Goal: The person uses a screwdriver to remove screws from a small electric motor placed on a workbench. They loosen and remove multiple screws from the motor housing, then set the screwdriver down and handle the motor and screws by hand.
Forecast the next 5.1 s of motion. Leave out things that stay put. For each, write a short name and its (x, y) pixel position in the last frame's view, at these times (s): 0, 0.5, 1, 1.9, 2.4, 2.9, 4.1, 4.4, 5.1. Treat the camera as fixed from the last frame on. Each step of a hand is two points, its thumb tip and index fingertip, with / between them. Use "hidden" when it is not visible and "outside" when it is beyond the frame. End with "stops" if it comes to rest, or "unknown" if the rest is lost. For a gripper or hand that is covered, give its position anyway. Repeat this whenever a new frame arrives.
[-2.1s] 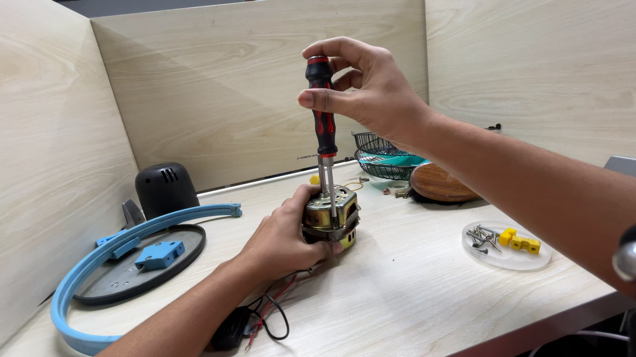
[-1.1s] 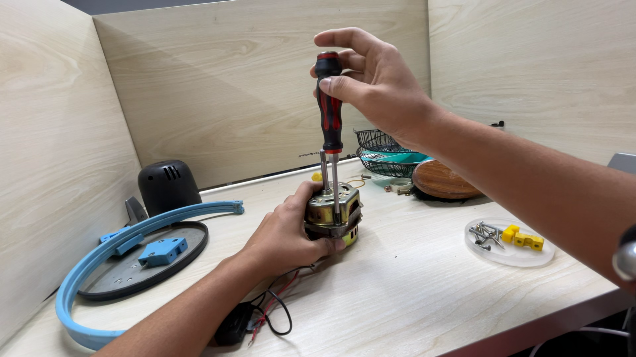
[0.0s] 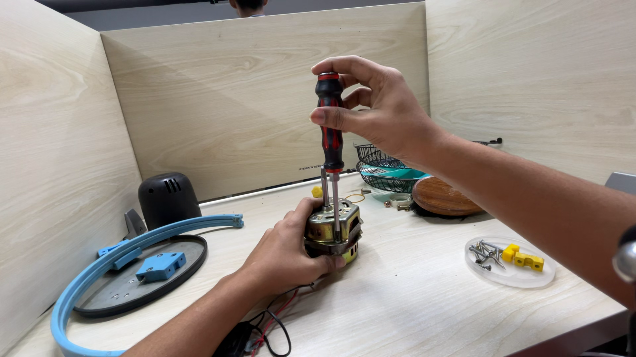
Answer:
right hand: (320, 121)/(318, 78) (323, 116)/(319, 76) (322, 118)/(318, 75) (321, 117)/(317, 73) (329, 116)/(329, 73) (343, 115)/(335, 68) (333, 115)/(331, 73) (335, 107)/(329, 70) (334, 107)/(329, 71)

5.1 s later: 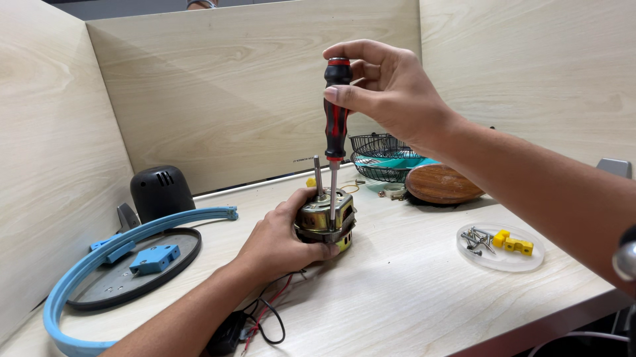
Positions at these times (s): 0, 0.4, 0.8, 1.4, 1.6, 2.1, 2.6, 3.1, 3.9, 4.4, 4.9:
red and black screwdriver: (336, 132) (333, 134) (325, 134) (325, 135) (330, 134) (323, 135) (329, 134) stops
right hand: (330, 96)/(325, 59) (328, 101)/(321, 62) (315, 100)/(311, 62) (313, 100)/(304, 56) (327, 94)/(320, 57) (313, 96)/(303, 57) (321, 91)/(313, 54) (320, 100)/(319, 51) (326, 103)/(325, 58) (326, 104)/(326, 61) (321, 105)/(325, 62)

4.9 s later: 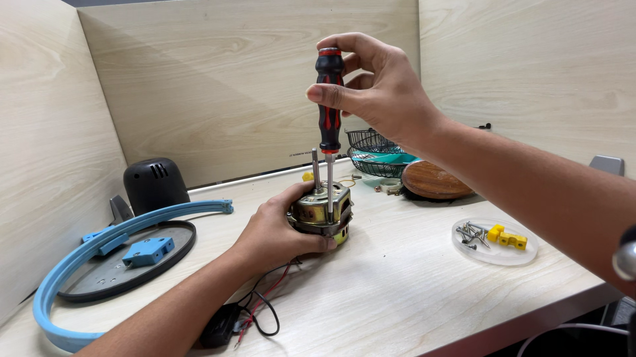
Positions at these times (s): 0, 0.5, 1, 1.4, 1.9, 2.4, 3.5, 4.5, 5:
right hand: (319, 98)/(323, 54) (319, 98)/(318, 53) (320, 94)/(318, 53) (319, 99)/(317, 54) (320, 99)/(314, 43) (324, 92)/(320, 51) (319, 93)/(318, 58) (321, 91)/(317, 45) (323, 86)/(317, 42)

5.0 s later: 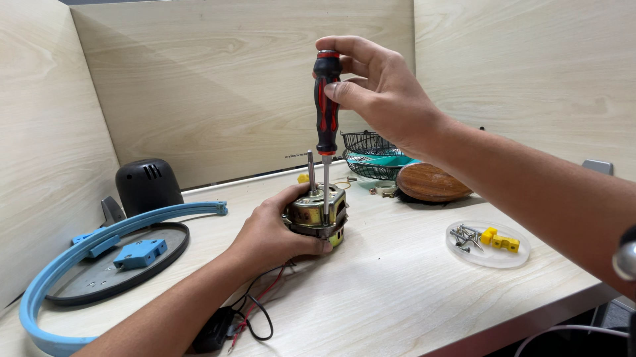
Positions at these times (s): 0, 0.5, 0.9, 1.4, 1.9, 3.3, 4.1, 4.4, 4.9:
right hand: (320, 87)/(315, 44) (316, 90)/(316, 50) (326, 83)/(325, 49) (320, 98)/(322, 58) (316, 109)/(318, 58) (315, 97)/(308, 44) (307, 98)/(311, 53) (304, 96)/(308, 47) (315, 91)/(313, 47)

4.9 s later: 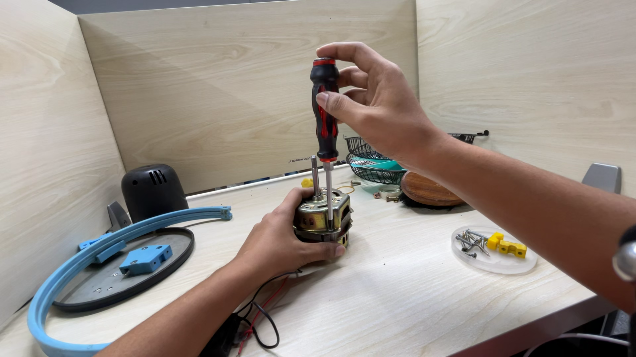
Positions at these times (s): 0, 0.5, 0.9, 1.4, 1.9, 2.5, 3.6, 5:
right hand: (319, 98)/(316, 55) (318, 96)/(320, 52) (317, 105)/(323, 59) (316, 102)/(320, 58) (306, 100)/(306, 55) (302, 100)/(300, 53) (298, 110)/(302, 61) (313, 97)/(318, 54)

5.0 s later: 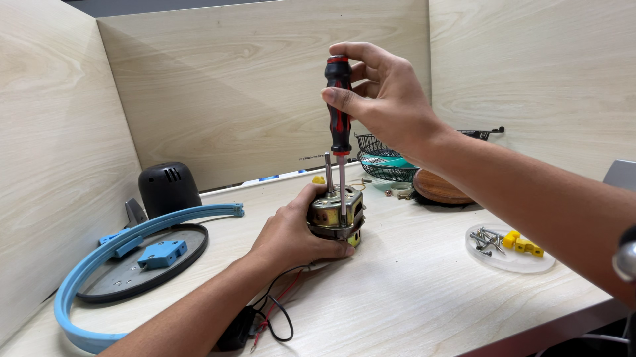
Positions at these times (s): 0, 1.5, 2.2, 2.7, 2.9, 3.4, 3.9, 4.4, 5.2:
red and black screwdriver: (340, 130) (368, 219) (366, 199) (354, 190) (348, 184) (398, 185) (383, 182) (350, 226) (407, 262)
small metal electric motor with wires: (336, 217) (329, 213) (326, 215) (325, 214) (320, 212) (317, 211) stops
motor housing screw: (344, 220) (344, 220) hidden hidden hidden (338, 185) (323, 188) (305, 187) (328, 193)
left hand: (353, 257)/(329, 194) (345, 246)/(317, 187) (335, 238)/(318, 189) (337, 228)/(316, 191) (332, 225)/(310, 195) (330, 226)/(307, 194) (331, 201)/(318, 183) (306, 186)/(307, 177) (318, 195)/(323, 186)
right hand: (325, 96)/(330, 53) (360, 242)/(360, 232) (345, 216)/(352, 213) (349, 211)/(361, 204) (344, 206)/(358, 204) (340, 179)/(351, 182) (322, 187)/(329, 187) (319, 257)/(334, 247) (353, 246)/(341, 237)

